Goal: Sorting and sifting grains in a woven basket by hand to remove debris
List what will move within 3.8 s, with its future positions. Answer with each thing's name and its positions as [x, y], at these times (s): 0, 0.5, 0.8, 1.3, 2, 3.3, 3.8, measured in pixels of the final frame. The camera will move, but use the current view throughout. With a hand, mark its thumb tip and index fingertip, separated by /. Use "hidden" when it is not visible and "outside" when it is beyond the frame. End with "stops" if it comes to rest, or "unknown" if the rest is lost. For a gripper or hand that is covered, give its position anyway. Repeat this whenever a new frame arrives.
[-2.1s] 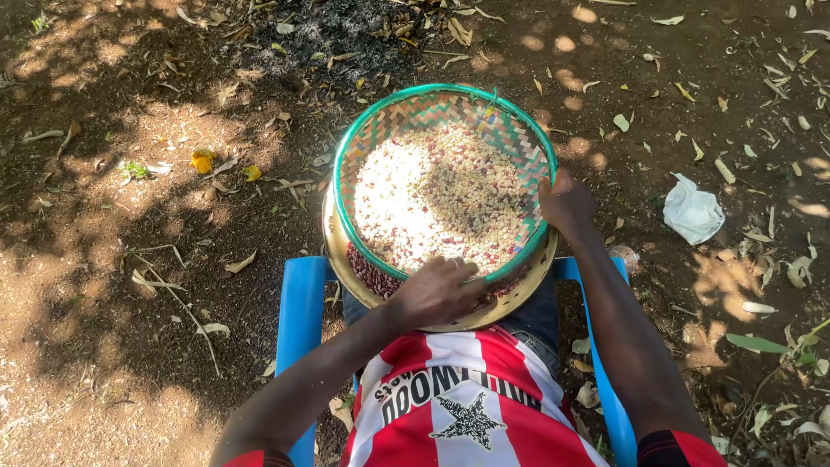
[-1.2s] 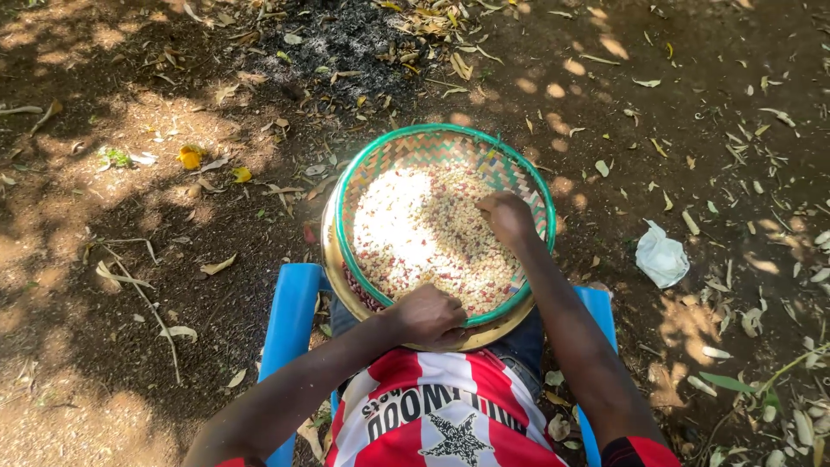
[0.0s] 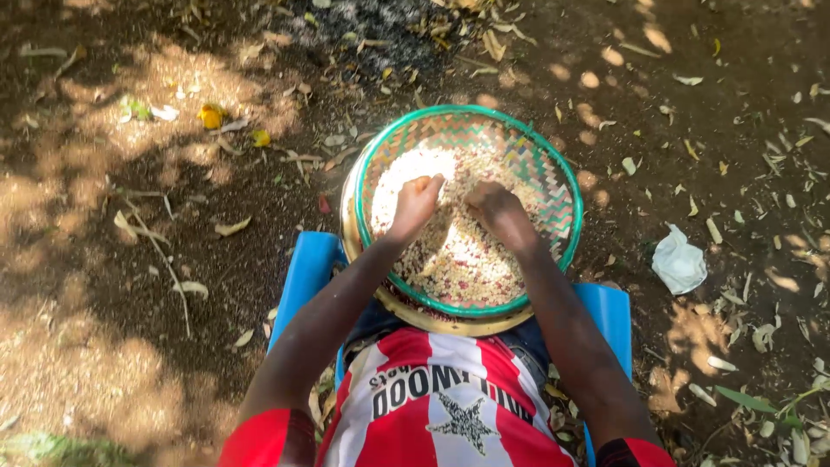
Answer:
left hand: [442, 180]/[440, 196] [444, 208]/[447, 192] [444, 215]/[444, 207] [449, 217]/[448, 210] [447, 210]/[446, 197] [438, 218]/[446, 217] [444, 188]/[445, 193]
right hand: [469, 208]/[466, 201] [471, 188]/[467, 184] [461, 203]/[462, 202] [486, 178]/[483, 176] [474, 197]/[472, 193] [487, 176]/[480, 180] [460, 208]/[462, 206]

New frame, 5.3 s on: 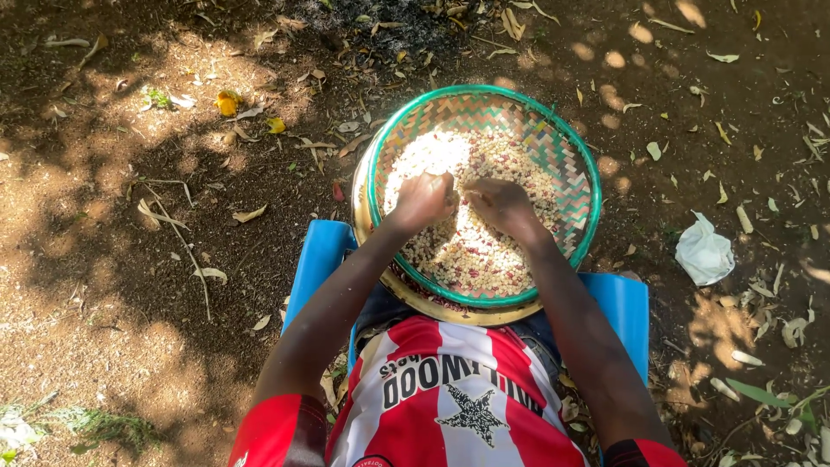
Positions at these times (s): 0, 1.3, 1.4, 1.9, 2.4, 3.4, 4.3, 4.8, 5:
left hand: [446, 203]/[447, 198] [458, 207]/[453, 203] [461, 192]/[450, 195] [455, 187]/[444, 193] [463, 185]/[448, 195] [469, 201]/[469, 194] [467, 178]/[467, 193] [479, 186]/[475, 200] [489, 213]/[487, 212]
right hand: [471, 193]/[464, 187] [499, 169]/[492, 168] [511, 159]/[494, 177] [494, 213]/[485, 202] [492, 207]/[492, 205] [498, 219]/[508, 223] [558, 161]/[542, 177] [509, 222]/[510, 218] [506, 216]/[512, 215]

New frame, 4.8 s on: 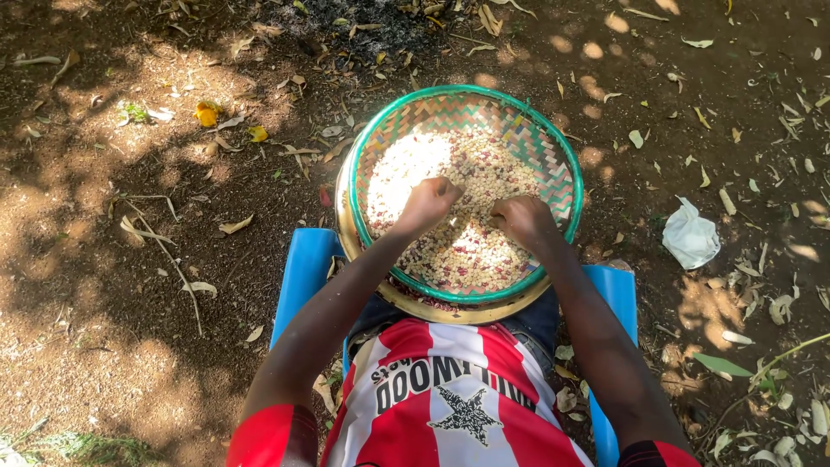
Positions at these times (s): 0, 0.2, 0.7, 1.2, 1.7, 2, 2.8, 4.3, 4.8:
left hand: [461, 186]/[458, 200] [472, 212]/[471, 211] [470, 215]/[465, 217] [468, 203]/[458, 208] [461, 187]/[468, 196] [460, 183]/[465, 194] [464, 185]/[462, 202] [449, 187]/[459, 190] [469, 234]/[471, 231]
right hand: [493, 220]/[494, 216] [489, 214]/[495, 212] [512, 197]/[511, 204] [507, 211]/[512, 213] [537, 173]/[526, 176] [516, 185]/[508, 190] [493, 213]/[492, 207] [484, 218]/[489, 220] [505, 186]/[501, 194]

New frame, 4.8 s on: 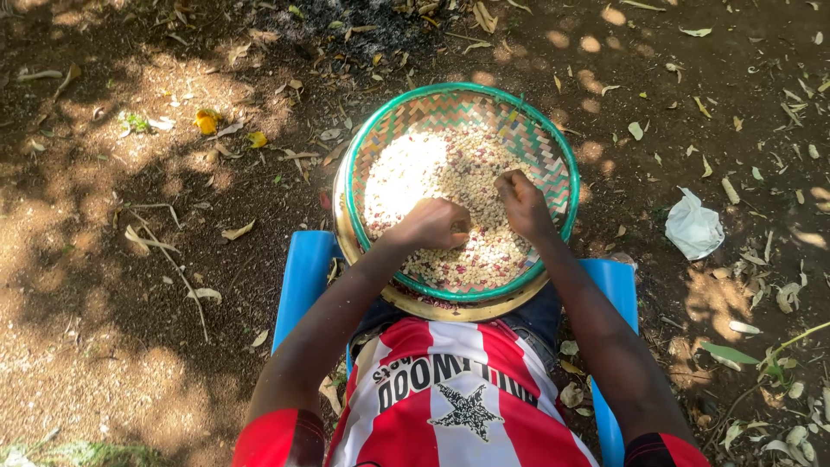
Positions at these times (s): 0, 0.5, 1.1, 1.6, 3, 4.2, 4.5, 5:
left hand: [466, 233]/[468, 229] [460, 200]/[463, 200] [439, 175]/[443, 178] [456, 198]/[449, 201] [449, 207]/[440, 215] [431, 219]/[433, 218] [426, 219]/[426, 219] [425, 224]/[425, 226]
right hand: [500, 183]/[497, 191] [525, 163]/[509, 178] [481, 217]/[483, 217] [481, 232]/[489, 228] [488, 185]/[485, 203] [470, 239]/[472, 240] [463, 232]/[473, 238] [475, 226]/[476, 229]

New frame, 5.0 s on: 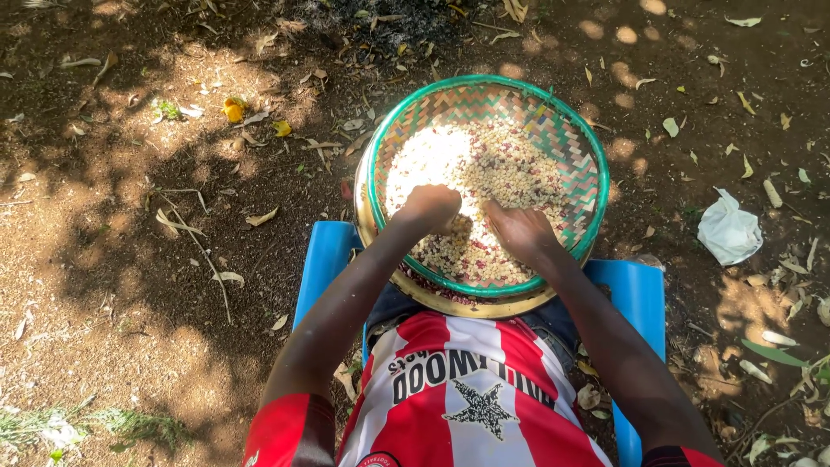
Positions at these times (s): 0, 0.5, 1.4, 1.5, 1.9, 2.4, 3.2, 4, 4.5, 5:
left hand: [446, 217]/[445, 219] [461, 194]/[451, 193] [458, 174]/[466, 188] [457, 172]/[464, 189] [450, 227]/[453, 223] [469, 216]/[458, 220] [467, 178]/[460, 200] [431, 223]/[433, 221] [434, 232]/[434, 223] [462, 194]/[452, 202]
right hand: [496, 221]/[498, 223] [480, 248]/[487, 242] [479, 244]/[486, 237] [478, 247]/[485, 239] [483, 243]/[487, 245] [508, 182]/[503, 203] [488, 230]/[486, 229] [478, 248]/[481, 242] [481, 233]/[487, 233] [509, 184]/[499, 195]

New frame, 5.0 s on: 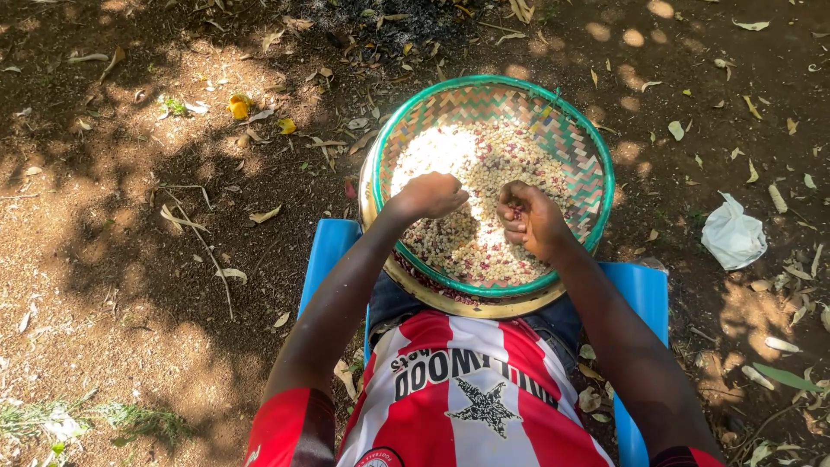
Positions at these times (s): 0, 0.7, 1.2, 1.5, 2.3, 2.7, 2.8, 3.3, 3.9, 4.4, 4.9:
handful of red beans: [516, 213] [527, 201] [536, 192] [499, 223] hidden hidden hidden hidden hidden hidden hidden
handful of red beans: hidden [463, 185] [499, 224] [496, 229] hidden hidden hidden hidden hidden hidden hidden
handful of pale grains: hidden hidden hidden hidden hidden hidden hidden hidden hidden [521, 173] [614, 52]
left hand: [466, 195]/[456, 202] [466, 182]/[465, 188] [497, 186]/[513, 212] [496, 170]/[527, 186] [485, 170]/[478, 195] [484, 172]/[474, 197] [484, 171]/[475, 197] [493, 194]/[487, 210] [470, 201]/[467, 198] [473, 181]/[473, 181] [450, 172]/[455, 171]
right hand: [513, 185]/[503, 196] [484, 243]/[489, 243] [541, 172]/[535, 171] [498, 200]/[493, 194] [507, 182]/[537, 150] [552, 163]/[603, 78] outside outside [496, 191]/[518, 146] [506, 184]/[506, 167] outside

